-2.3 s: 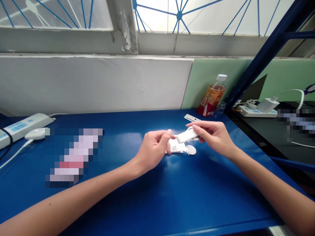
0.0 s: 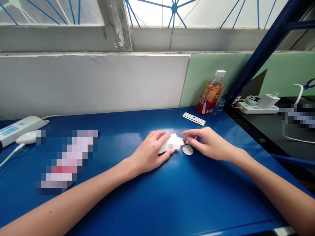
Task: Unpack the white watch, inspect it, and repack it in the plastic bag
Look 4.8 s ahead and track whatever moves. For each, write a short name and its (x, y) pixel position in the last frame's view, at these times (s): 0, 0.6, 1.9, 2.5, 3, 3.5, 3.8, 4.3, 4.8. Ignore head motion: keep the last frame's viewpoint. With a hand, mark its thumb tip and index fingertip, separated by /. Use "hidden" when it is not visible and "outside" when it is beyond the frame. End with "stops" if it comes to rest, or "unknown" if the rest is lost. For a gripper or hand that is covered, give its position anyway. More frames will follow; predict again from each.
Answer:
clear plastic bag with white card and tag: (171, 143) (171, 143) (171, 144) (171, 144) (171, 144) (172, 144) (171, 144) (173, 143) (176, 135)
left hand: (172, 151)/(173, 137) (172, 152)/(173, 136) (172, 154)/(172, 137) (173, 154)/(173, 136) (173, 153)/(173, 136) (173, 153)/(173, 136) (174, 154)/(173, 136) (174, 153)/(176, 135) (165, 143)/(168, 126)
right hand: (189, 139)/(180, 137) (189, 146)/(175, 128) (181, 150)/(170, 141) (181, 149)/(174, 142) (178, 153)/(173, 139) (178, 152)/(172, 140) (175, 154)/(170, 141) (188, 137)/(176, 134) (192, 131)/(188, 130)

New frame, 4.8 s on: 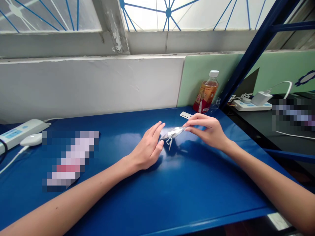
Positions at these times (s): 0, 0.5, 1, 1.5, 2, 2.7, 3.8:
white wristwatch: (175, 132) (176, 137) (172, 139) (171, 139) (171, 138) (171, 139) (175, 141)
clear plastic bag with white card and tag: (172, 133) (178, 144) (174, 145) (173, 146) (173, 144) (173, 144) (169, 142)
left hand: (162, 141)/(165, 125) (170, 151)/(168, 125) (175, 159)/(171, 133) (172, 150)/(166, 132) (171, 162)/(169, 131) unknown
right hand: (187, 129)/(184, 128) (181, 126)/(178, 128) (181, 157)/(172, 132) (180, 160)/(172, 130) (182, 160)/(173, 129) (182, 159)/(174, 128) (182, 150)/(174, 132)

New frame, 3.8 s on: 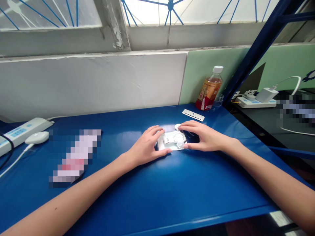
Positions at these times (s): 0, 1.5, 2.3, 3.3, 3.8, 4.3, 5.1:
left hand: (170, 152)/(168, 132) (159, 138)/(162, 125) (167, 152)/(162, 130) (169, 154)/(161, 132) (168, 153)/(166, 132) stops
right hand: (185, 148)/(176, 130) (184, 137)/(182, 138) (183, 151)/(174, 129) (185, 153)/(177, 129) (179, 140)/(175, 130) (191, 134)/(177, 131) (183, 145)/(178, 137)

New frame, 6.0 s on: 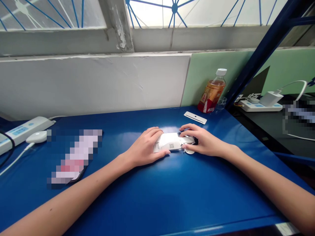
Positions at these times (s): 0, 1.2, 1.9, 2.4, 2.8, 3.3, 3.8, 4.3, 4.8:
white wristwatch: (188, 140) (213, 121) (199, 107) (168, 117) (172, 119) (172, 118) stops
clear plastic bag with white card and tag: (168, 142) (168, 143) (162, 136) stops
left hand: (169, 154)/(166, 136) (168, 153)/(166, 136) (192, 151)/(193, 139) (178, 131)/(187, 143) (176, 136)/(188, 147) (177, 135)/(190, 146) (177, 135)/(189, 143) stops
right hand: (183, 148)/(179, 140) (212, 108)/(209, 122) (194, 103)/(180, 96) (169, 106)/(154, 111) (173, 112)/(157, 115) (175, 109)/(158, 111) (174, 110)/(159, 116) (175, 109)/(159, 114) (177, 110)/(161, 114)

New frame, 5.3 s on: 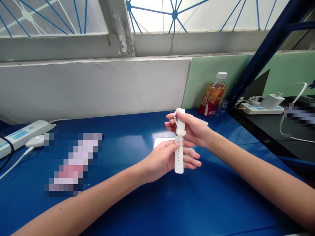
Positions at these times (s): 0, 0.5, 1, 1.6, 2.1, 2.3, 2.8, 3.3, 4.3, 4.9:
white wristwatch: (180, 121) (177, 120) (177, 120) (185, 113) (180, 120) (178, 126) (179, 128) (180, 130) (176, 126) (188, 137)
clear plastic bag with white card and tag: (164, 140) (164, 140) (164, 140) (164, 140) (164, 140) (164, 140) (164, 140) (164, 140) (164, 140) (172, 149)
left hand: (183, 141)/(194, 147) (184, 141)/(194, 147) (183, 142)/(194, 147) (169, 126)/(193, 139) (180, 135)/(186, 129) (185, 141)/(190, 139) (187, 142)/(191, 144) (185, 137)/(191, 146) (174, 134)/(177, 131) (177, 160)/(176, 138)
right hand: (175, 112)/(170, 117) (174, 117)/(163, 117) (177, 114)/(163, 117) (188, 101)/(181, 105) (180, 107)/(172, 113) (174, 116)/(166, 121) (187, 99)/(164, 113) (186, 98)/(163, 118) (193, 118)/(180, 116) (192, 133)/(187, 135)

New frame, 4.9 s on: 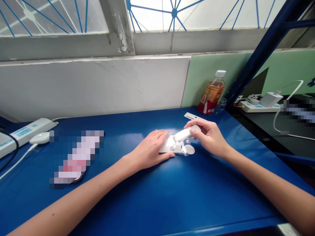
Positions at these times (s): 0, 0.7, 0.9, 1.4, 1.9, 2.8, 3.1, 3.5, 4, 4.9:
white wristwatch: (186, 134) (184, 136) (184, 137) (180, 139) (180, 140) hidden hidden hidden hidden hidden
left hand: (176, 156)/(175, 135) (171, 149)/(170, 134) (171, 150)/(169, 134) stops
right hand: (190, 130)/(186, 131) (186, 133)/(185, 131) (186, 134)/(186, 133) (185, 140)/(180, 141) (184, 142)/(178, 140) (185, 146)/(178, 145) (186, 146)/(174, 145) (185, 146)/(177, 147) (184, 139)/(178, 141) (174, 163)/(173, 138)

